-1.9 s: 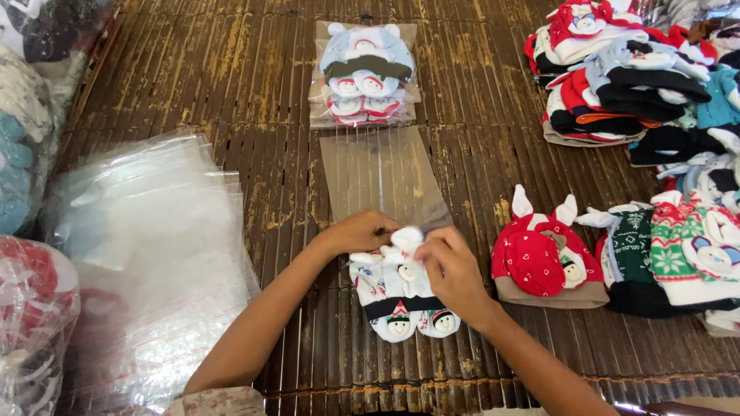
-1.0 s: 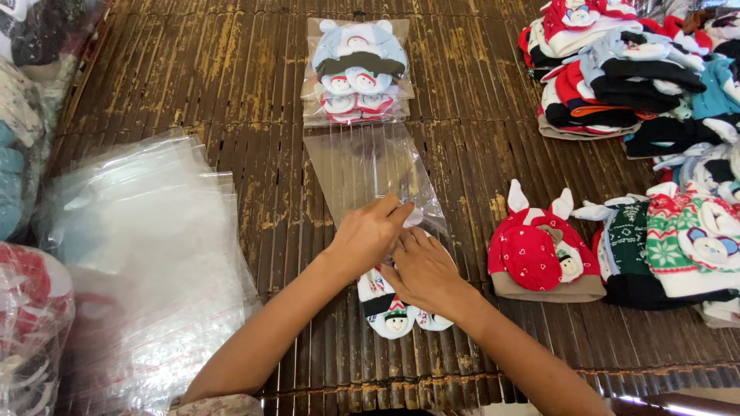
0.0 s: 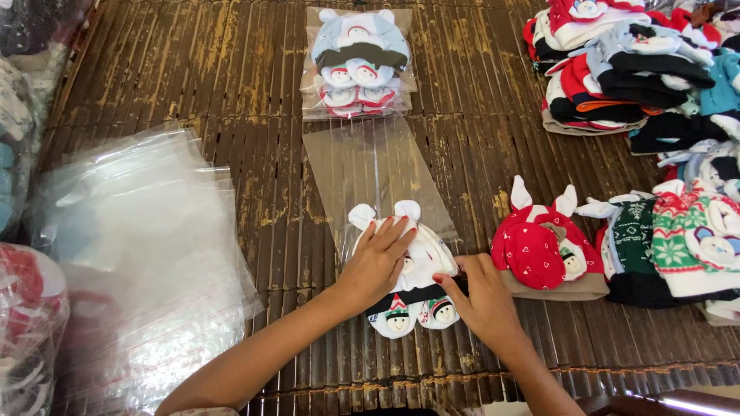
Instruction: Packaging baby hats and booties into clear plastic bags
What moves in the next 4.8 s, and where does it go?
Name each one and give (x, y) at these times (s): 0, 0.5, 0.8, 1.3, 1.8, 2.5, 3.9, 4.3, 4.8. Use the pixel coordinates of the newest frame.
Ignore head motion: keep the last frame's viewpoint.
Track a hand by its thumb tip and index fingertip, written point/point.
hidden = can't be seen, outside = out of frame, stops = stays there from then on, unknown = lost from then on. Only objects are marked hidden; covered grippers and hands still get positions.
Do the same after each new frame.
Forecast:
white baby hat and booties set: (407, 268) (402, 260) (412, 233) (411, 228) (397, 221) (399, 223) (383, 181) stops
clear plastic bag: (377, 188) (376, 189) (380, 189) (376, 190) (379, 193) (386, 199) (384, 193) (387, 199) (386, 199)
left hand: (399, 260)/(411, 231) (397, 250)/(412, 225) (403, 245)/(417, 220) (401, 241)/(411, 204) (411, 245)/(433, 215) (403, 260)/(426, 238) (420, 255)/(425, 237) (356, 180)/(371, 170) (375, 199)/(382, 180)
right hand: (439, 280)/(456, 265) (425, 254)/(439, 244) (438, 229)/(457, 218) (403, 262)/(425, 227) (417, 239)/(422, 226) (425, 297)/(450, 246) (360, 263)/(378, 208) (371, 257)/(382, 215) (382, 244)/(401, 207)

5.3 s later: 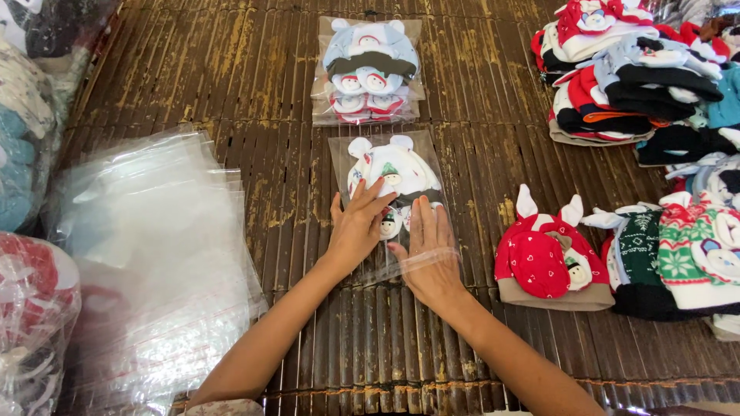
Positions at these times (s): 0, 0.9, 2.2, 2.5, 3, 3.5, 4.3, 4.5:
white baby hat and booties set: (392, 185) (392, 185) (391, 184) (390, 182) (385, 183) (387, 187) (395, 188) (393, 100)
clear plastic bag: (392, 203) (394, 202) (394, 203) (392, 190) (384, 183) (385, 187) (394, 187) (393, 97)
left hand: (378, 216)/(395, 195) (373, 217)/(393, 197) (352, 243)/(347, 238) (346, 226)/(345, 226) (327, 221)/(333, 227) (331, 238)/(330, 233) (358, 215)/(349, 188) (339, 142)/(333, 124)
right hand: (390, 242)/(415, 204) (384, 236)/(407, 200) (462, 219)/(459, 221) (462, 203)/(459, 205) (453, 224)/(445, 220) (441, 225)/(442, 222) (443, 208)/(441, 183) (447, 135)/(440, 114)

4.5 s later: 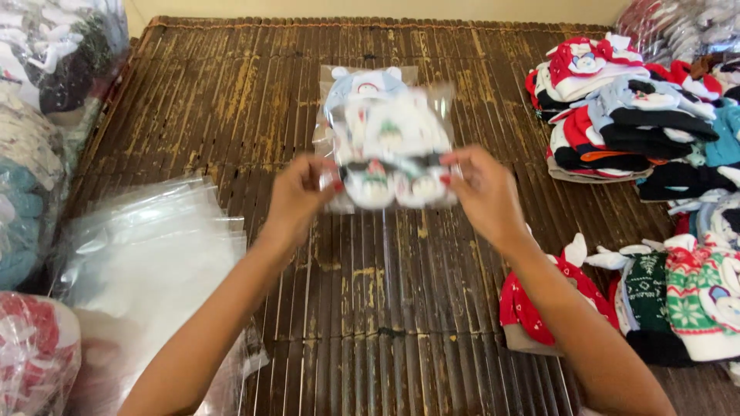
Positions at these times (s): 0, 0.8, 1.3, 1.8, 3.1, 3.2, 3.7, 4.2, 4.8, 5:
white baby hat and booties set: (392, 150) (368, 94) stops
clear plastic bag: (392, 148) (369, 94) stops
red baby hat with white ears: (553, 306) (553, 306) (553, 306) (559, 302) (399, 284) (401, 283) stops
red snowman bootie: (528, 307) (528, 307) (528, 307) (539, 300) (391, 306) (387, 307) (500, 283) (494, 313) stops
red snowman bootie: (583, 311) (583, 311) (583, 311) (582, 305) (423, 278) (420, 281) (417, 281) (412, 280) (434, 286) (443, 294)
left hand: (340, 187)/(333, 169) (327, 125)/(319, 110) (315, 167)/(296, 144) (344, 227)/(342, 205) (378, 267)/(376, 240) (380, 264)/(380, 245) (374, 259)/(376, 242) (367, 262)/(373, 244) (408, 315)/(409, 309) (415, 318)/(418, 317)
right hand: (446, 180)/(439, 160) (421, 129)/(413, 100) (541, 247)/(529, 223) (531, 307)/(520, 284) (418, 283)/(427, 274) (402, 297)/(415, 281) (508, 255)/(510, 248) (415, 313)/(406, 289) (446, 309)/(434, 299) (459, 279)/(452, 289)

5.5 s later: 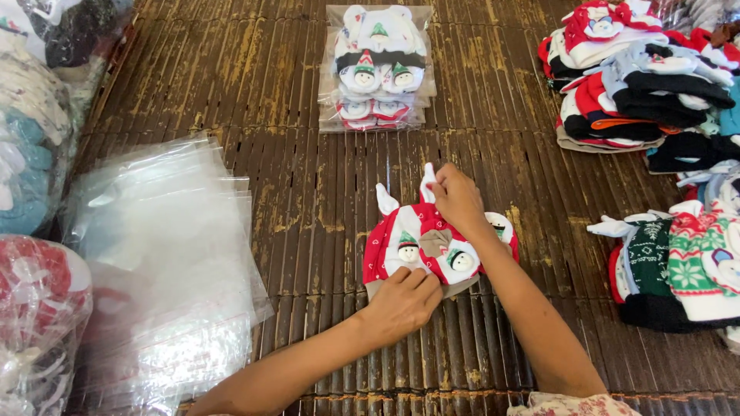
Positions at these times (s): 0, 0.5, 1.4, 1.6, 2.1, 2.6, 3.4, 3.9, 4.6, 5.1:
red baby hat with white ears: (414, 248) (414, 249) (414, 241) (416, 242) (419, 240) (422, 229) stops
red snowman bootie: (449, 254) (449, 254) (453, 246) (454, 247) (475, 234) (417, 272) (410, 281) (404, 281) (405, 289) (402, 289)
left hand: (422, 298)/(432, 288) (430, 298)/(432, 290) (431, 284)/(435, 269) (424, 285)/(438, 268) (399, 269)/(408, 263) (412, 247)/(412, 245) (402, 267)/(417, 242) (399, 264)/(416, 241) (403, 261)/(419, 238) (401, 261)/(417, 234)
right hand: (436, 186)/(442, 186) (393, 202)/(407, 206) (454, 223)/(454, 228) (451, 281)/(442, 248) (472, 231)/(469, 219) (421, 285)/(414, 272) (426, 296)/(423, 284) (413, 298)/(415, 282) (424, 285)/(422, 279) (413, 292)/(412, 285)

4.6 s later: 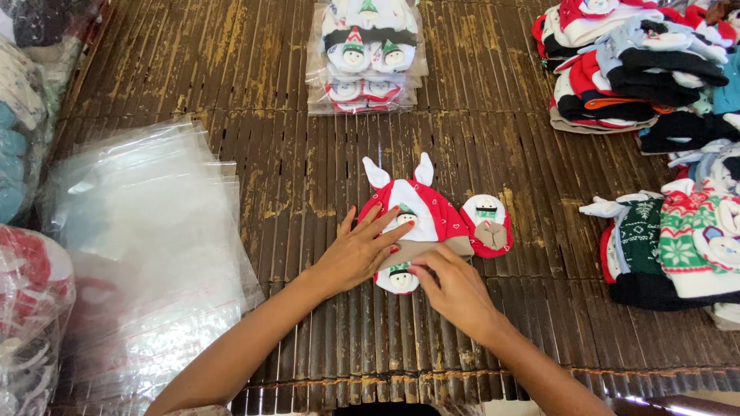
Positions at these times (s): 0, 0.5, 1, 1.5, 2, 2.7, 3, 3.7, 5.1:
red snowman bootie: (487, 225) (487, 225) (487, 225) (481, 223) (484, 264) (499, 234) (423, 263) (450, 263) (447, 268)
left hand: (396, 249)/(412, 225) (394, 249)/(409, 222) (384, 257)/(380, 253) (392, 248)/(397, 248) (431, 260)/(432, 254) (423, 245)/(428, 242) (422, 238)/(429, 241) (430, 246)/(433, 243) (413, 248)/(421, 249)
right hand: (416, 272)/(415, 266) (406, 280)/(405, 273) (404, 262)/(407, 250) (491, 258)/(481, 230) (501, 246)/(489, 237) (504, 239)/(501, 237) (436, 280)/(421, 262) (439, 288)/(434, 254) (463, 245)/(459, 239)

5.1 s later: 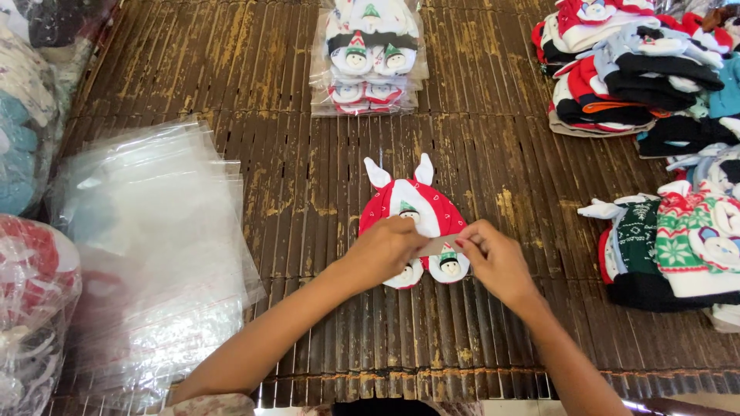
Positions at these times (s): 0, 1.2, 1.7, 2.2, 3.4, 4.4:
left hand: (413, 247)/(421, 248) (382, 269)/(385, 268) (374, 267)/(377, 273) (397, 264)/(402, 248) (364, 258)/(360, 237) (387, 269)/(399, 256)
right hand: (463, 245)/(459, 239) (414, 271)/(410, 271) (441, 235)/(435, 232) (454, 260)/(450, 253) (462, 240)/(465, 234) (431, 242)/(419, 237)

